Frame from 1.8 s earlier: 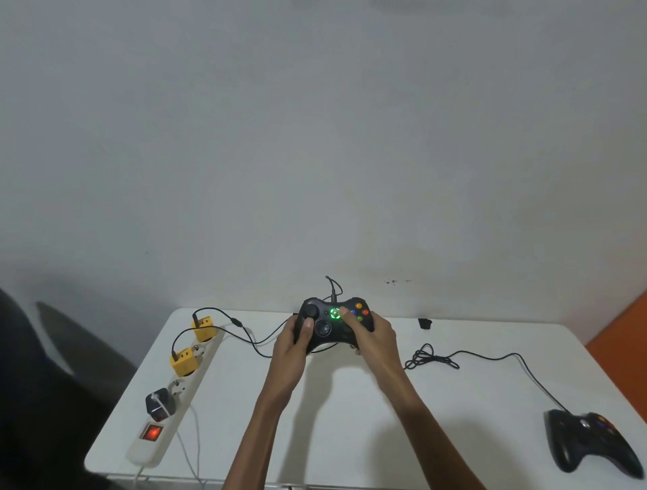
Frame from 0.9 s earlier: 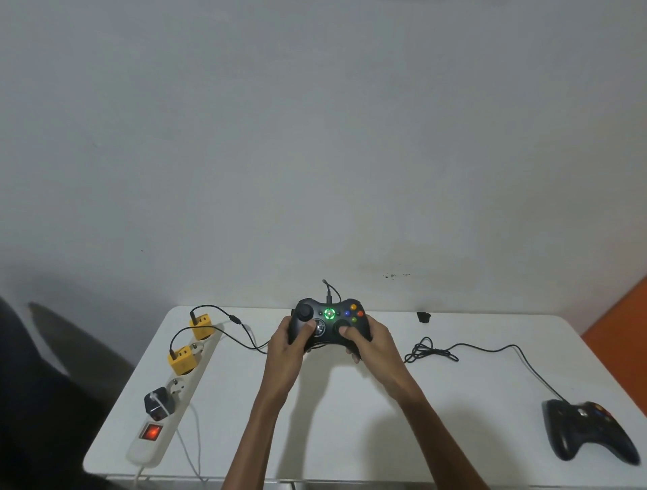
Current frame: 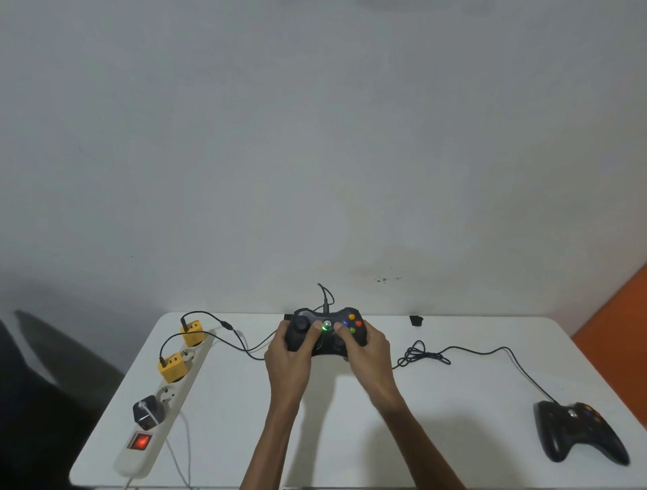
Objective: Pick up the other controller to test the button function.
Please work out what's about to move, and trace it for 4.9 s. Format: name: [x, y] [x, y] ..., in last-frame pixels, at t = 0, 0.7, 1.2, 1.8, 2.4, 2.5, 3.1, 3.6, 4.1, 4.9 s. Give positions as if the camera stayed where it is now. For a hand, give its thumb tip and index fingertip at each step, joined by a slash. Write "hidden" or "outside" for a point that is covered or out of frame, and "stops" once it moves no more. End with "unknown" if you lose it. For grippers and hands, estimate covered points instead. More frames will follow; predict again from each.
black wired game controller: [327, 331] [328, 333] [326, 340] [332, 338] [339, 337] [340, 339] [339, 348] [332, 352] [347, 385] [369, 431]
left hand: [318, 322]/[312, 328] [318, 335]/[314, 333] [302, 324]/[304, 345] [301, 327]/[313, 338] [330, 360]/[316, 309] [331, 371]/[319, 314] [326, 380]/[318, 327] [319, 386]/[307, 331] [341, 413]/[325, 372] [373, 457]/[353, 413]
right hand: [337, 324]/[335, 328] [336, 342]/[336, 336] [349, 338]/[340, 346] [352, 317]/[348, 342] [354, 357]/[359, 311] [353, 370]/[361, 313] [352, 380]/[361, 325] [345, 384]/[355, 328] [354, 409]/[363, 361] [375, 455]/[393, 412]

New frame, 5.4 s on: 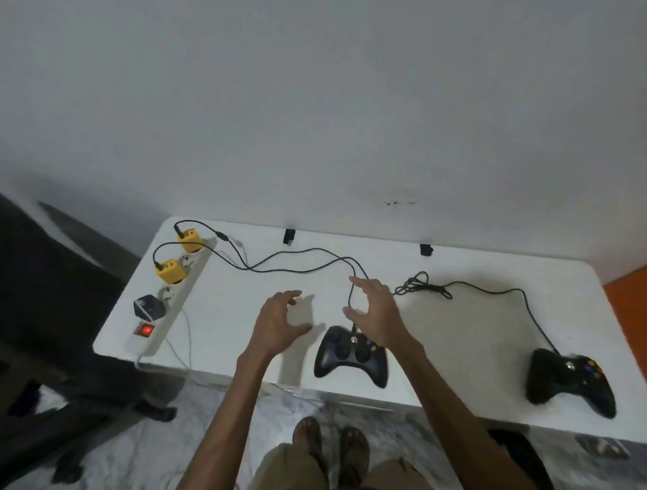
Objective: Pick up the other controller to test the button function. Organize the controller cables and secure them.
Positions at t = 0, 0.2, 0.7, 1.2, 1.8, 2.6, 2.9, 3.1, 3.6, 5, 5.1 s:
plain black controller cable: [288, 253] [288, 253] [288, 253] [285, 265] [290, 234] [291, 242] [289, 242] [288, 241] [287, 239] [301, 239] [301, 239]
black controller cable with bundled coil: [423, 287] [423, 287] [423, 287] [420, 284] [406, 273] [410, 270] [407, 268] [405, 267] [402, 263] [431, 274] [436, 264]
left hand: [310, 327]/[297, 293] [286, 294]/[277, 268] [266, 269]/[269, 249] [263, 266]/[264, 263] [263, 228]/[268, 225] [273, 234]/[278, 234] [273, 234]/[279, 234] [270, 233]/[278, 235] [268, 232]/[276, 234] [418, 278]/[416, 272] [420, 271]/[416, 261]
right hand: [345, 311]/[352, 281] [322, 281]/[323, 256] [285, 266]/[291, 241] [288, 264]/[287, 256] [287, 230]/[286, 226] [294, 239]/[287, 235] [288, 235]/[285, 232] [286, 227]/[287, 233] [288, 221]/[293, 229] [441, 285]/[436, 275] [448, 275]/[442, 265]

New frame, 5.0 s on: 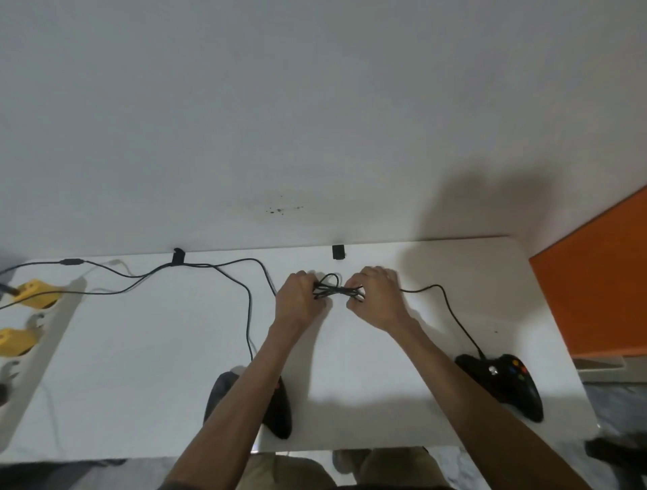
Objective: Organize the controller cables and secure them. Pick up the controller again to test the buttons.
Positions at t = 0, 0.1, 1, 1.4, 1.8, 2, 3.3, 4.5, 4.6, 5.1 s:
black wired game controller: [500, 380] [500, 380] [500, 380] [500, 380] [500, 380] [500, 380] [468, 359] [394, 313] [392, 311] [402, 312]
black controller cable with bundled coil: [338, 290] [340, 279] [337, 256] stops
left hand: [321, 298]/[320, 291] [322, 290]/[319, 276] [311, 261]/[316, 251] [309, 265]/[314, 257] [311, 261]/[314, 258] [313, 261]/[314, 260] [463, 391]/[439, 362] [385, 355]/[381, 339] [380, 349]/[375, 335] [309, 339]/[302, 321]
right hand: [351, 300]/[347, 288] [355, 289]/[349, 278] [347, 262]/[346, 251] [342, 250]/[342, 252] [339, 246]/[343, 251] [340, 242]/[342, 252] [539, 376]/[535, 356] [445, 344]/[441, 325] [439, 342]/[435, 320] [361, 336]/[362, 310]

